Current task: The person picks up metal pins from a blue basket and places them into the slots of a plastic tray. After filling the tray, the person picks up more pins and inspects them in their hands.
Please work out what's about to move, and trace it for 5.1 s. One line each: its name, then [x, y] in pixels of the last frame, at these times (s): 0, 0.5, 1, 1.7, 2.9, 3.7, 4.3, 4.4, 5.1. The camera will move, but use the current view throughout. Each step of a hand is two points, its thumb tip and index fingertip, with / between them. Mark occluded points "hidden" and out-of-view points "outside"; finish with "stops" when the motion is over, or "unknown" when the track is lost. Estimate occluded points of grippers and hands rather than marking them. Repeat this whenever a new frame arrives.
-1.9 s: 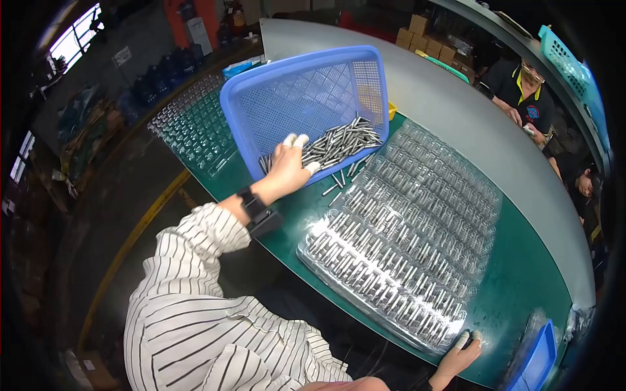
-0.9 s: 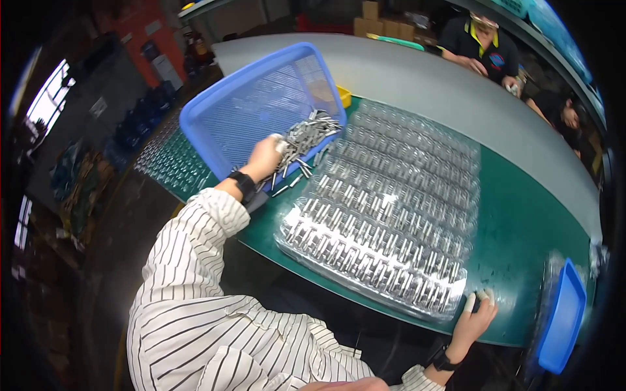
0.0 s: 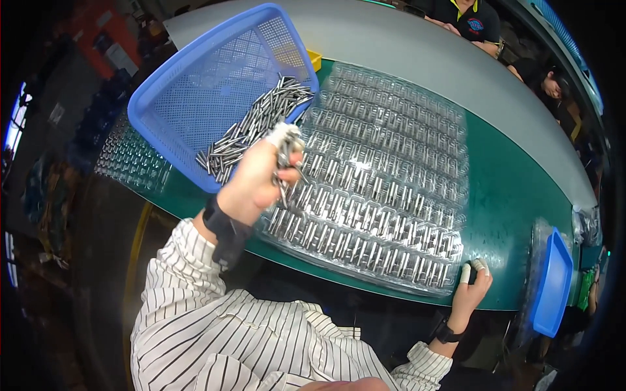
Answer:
handful of metal pins: [287, 164] [364, 218] [375, 203] [369, 200] [367, 198] [369, 197] [365, 195] [367, 197] [380, 197]
metal pin: hidden hidden hidden hidden [368, 205] [428, 185] hidden hidden hidden
metal pin: hidden hidden hidden hidden hidden hidden [373, 188] [375, 186] [432, 188]
left hand: [281, 125]/[291, 133] [367, 186]/[377, 196] [374, 179]/[384, 185] [367, 182]/[376, 186] [363, 181]/[373, 184] [366, 181]/[377, 185] [364, 177]/[377, 182] [367, 178]/[379, 184] [378, 179]/[390, 184]
right hand: [469, 267]/[475, 263] [391, 248]/[397, 225] [432, 190]/[438, 181] [370, 221]/[371, 208] [368, 217]/[369, 205] [438, 189]/[438, 187] [381, 200]/[383, 189] [381, 193]/[382, 182] [440, 193]/[441, 185]

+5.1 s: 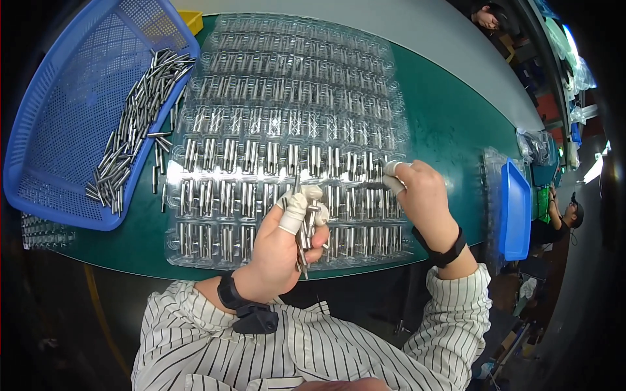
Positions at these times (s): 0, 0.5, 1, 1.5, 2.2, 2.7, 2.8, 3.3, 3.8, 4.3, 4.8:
handful of metal pins: [306, 225] [307, 223] [286, 226] [292, 228] [295, 223] [283, 232] [285, 233] [286, 234] [305, 242] [288, 247] [275, 239]
metal pin: hidden hidden [305, 197] [351, 199] hidden hidden hidden hidden hidden hidden hidden
metal pin: hidden hidden hidden hidden hidden [291, 216] [295, 213] [396, 160] [403, 177] hidden hidden
left hand: [296, 195]/[319, 194] [296, 194]/[318, 194] [275, 195]/[301, 196] [284, 200]/[308, 199] [284, 194]/[312, 192] [276, 198]/[302, 199] [278, 199]/[303, 200] [278, 201]/[302, 195] [292, 204]/[321, 199] [280, 209]/[311, 208] [262, 207]/[290, 215]
right hand: [399, 176]/[399, 164] [382, 215]/[383, 194] [322, 209]/[326, 193] [369, 204]/[372, 192] [380, 192]/[382, 173] [300, 234]/[310, 210] [303, 233]/[312, 214] [400, 175]/[408, 170] [406, 179]/[411, 176] [304, 243]/[310, 223] [296, 236]/[282, 213]

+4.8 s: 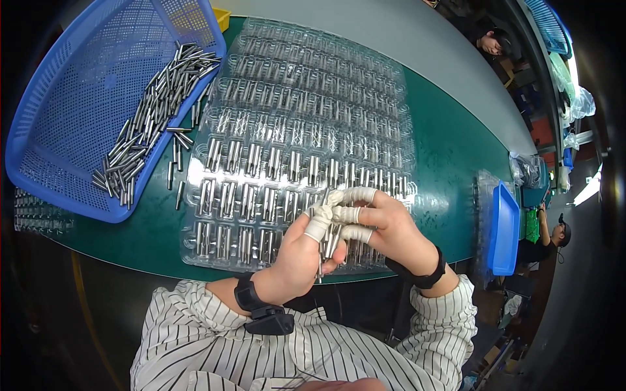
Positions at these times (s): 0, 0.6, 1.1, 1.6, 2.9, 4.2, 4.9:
handful of metal pins: [330, 237] [339, 236] [331, 240] [327, 245] [312, 240] [304, 243] [290, 230]
metal pin: hidden hidden [400, 179] [407, 160] hidden hidden hidden
metal pin: hidden hidden hidden hidden hidden [318, 269] [354, 233]
left hand: [321, 208]/[342, 216] [331, 205]/[355, 207] [326, 205]/[349, 205] [327, 211]/[347, 206] [329, 227]/[341, 211] [293, 207]/[310, 208] [276, 197]/[294, 201]
right hand: [344, 235]/[337, 214] [356, 233]/[349, 216] [398, 191]/[404, 188] [412, 165]/[415, 158] [344, 218]/[340, 205] [317, 291]/[330, 277] [361, 244]/[366, 239]

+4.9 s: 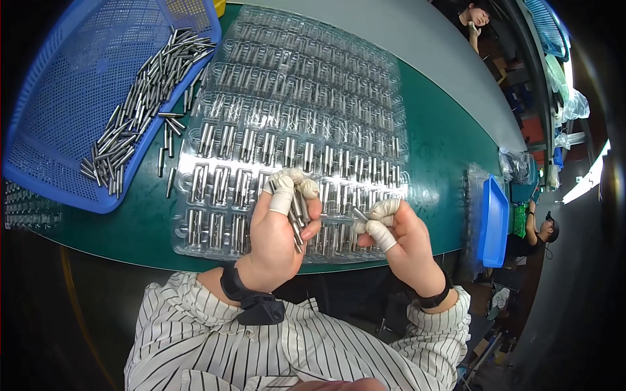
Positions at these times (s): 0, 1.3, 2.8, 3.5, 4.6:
handful of metal pins: [297, 211] [284, 214] [285, 212] [298, 217] [291, 213]
metal pin: hidden hidden [306, 203] [373, 146] hidden
left hand: [283, 175]/[303, 180] [269, 181]/[290, 186] [270, 179]/[294, 180] [281, 183]/[306, 173] [274, 181]/[301, 171]
right hand: [368, 227]/[373, 221] [301, 248]/[302, 239] [324, 219]/[333, 198] [377, 154]/[379, 145] [320, 221]/[320, 199]

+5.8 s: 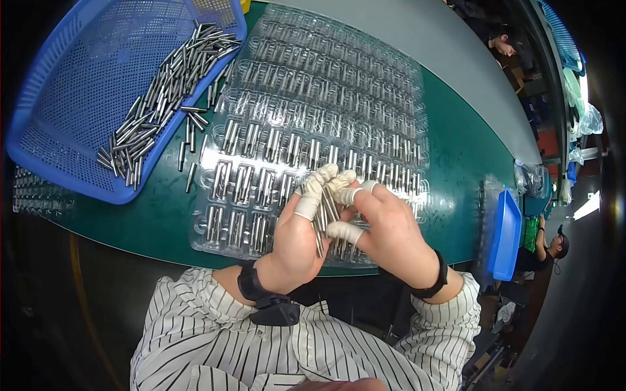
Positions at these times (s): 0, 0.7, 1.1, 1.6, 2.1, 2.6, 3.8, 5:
handful of metal pins: [325, 211] [313, 228] [310, 234] [317, 229] [325, 229] [319, 223] [313, 233] [311, 240]
metal pin: hidden [334, 204] [385, 155] [378, 140] [389, 142] [383, 140] hidden hidden
left hand: [311, 181]/[335, 170] [309, 191]/[335, 181] [304, 190]/[327, 178] [314, 186]/[337, 174] [321, 185]/[344, 175] [314, 181]/[339, 171] [305, 186]/[334, 176] [300, 189]/[327, 171]
right hand: [341, 225]/[350, 206] [337, 210]/[337, 194] [395, 158]/[393, 149] [382, 136]/[381, 128] [400, 136]/[396, 124] [394, 139]/[391, 126] [391, 149]/[402, 152] [372, 184]/[378, 171]

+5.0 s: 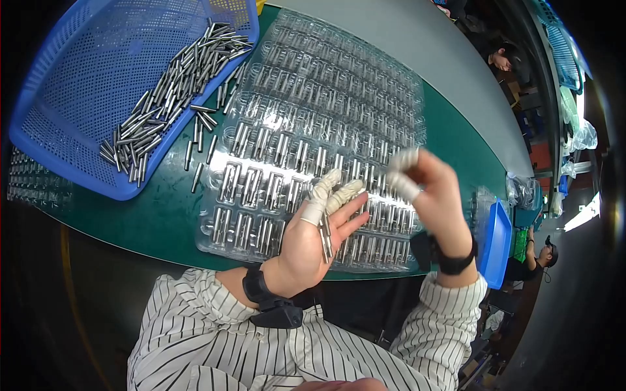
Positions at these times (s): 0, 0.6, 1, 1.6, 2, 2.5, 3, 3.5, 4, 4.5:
handful of metal pins: [326, 235] [308, 234] [313, 245] [308, 237] [314, 248] hidden hidden hidden hidden hidden
metal pin: hidden [313, 216] [320, 217] [348, 141] hidden hidden hidden hidden hidden hidden
metal pin: hidden hidden hidden [314, 236] [320, 235] [348, 135] hidden hidden hidden hidden
metal pin: hidden hidden hidden hidden hidden [312, 242] [308, 238] [325, 129] [334, 142] hidden
left hand: [318, 188]/[339, 173] [296, 184]/[325, 171] [296, 191]/[326, 177] [285, 184]/[315, 173] [295, 190]/[325, 179] [291, 185]/[322, 174] [292, 187]/[321, 176] [287, 192]/[314, 174] [292, 195]/[320, 177] [332, 231]/[343, 200]
right hand: [380, 185]/[385, 174] [334, 219]/[339, 202] [332, 230]/[341, 226] [347, 150]/[356, 143] [333, 255]/[333, 241] [356, 138]/[362, 134] [314, 252]/[321, 239] [330, 136]/[339, 127] [347, 149]/[353, 139] [321, 233]/[321, 214]

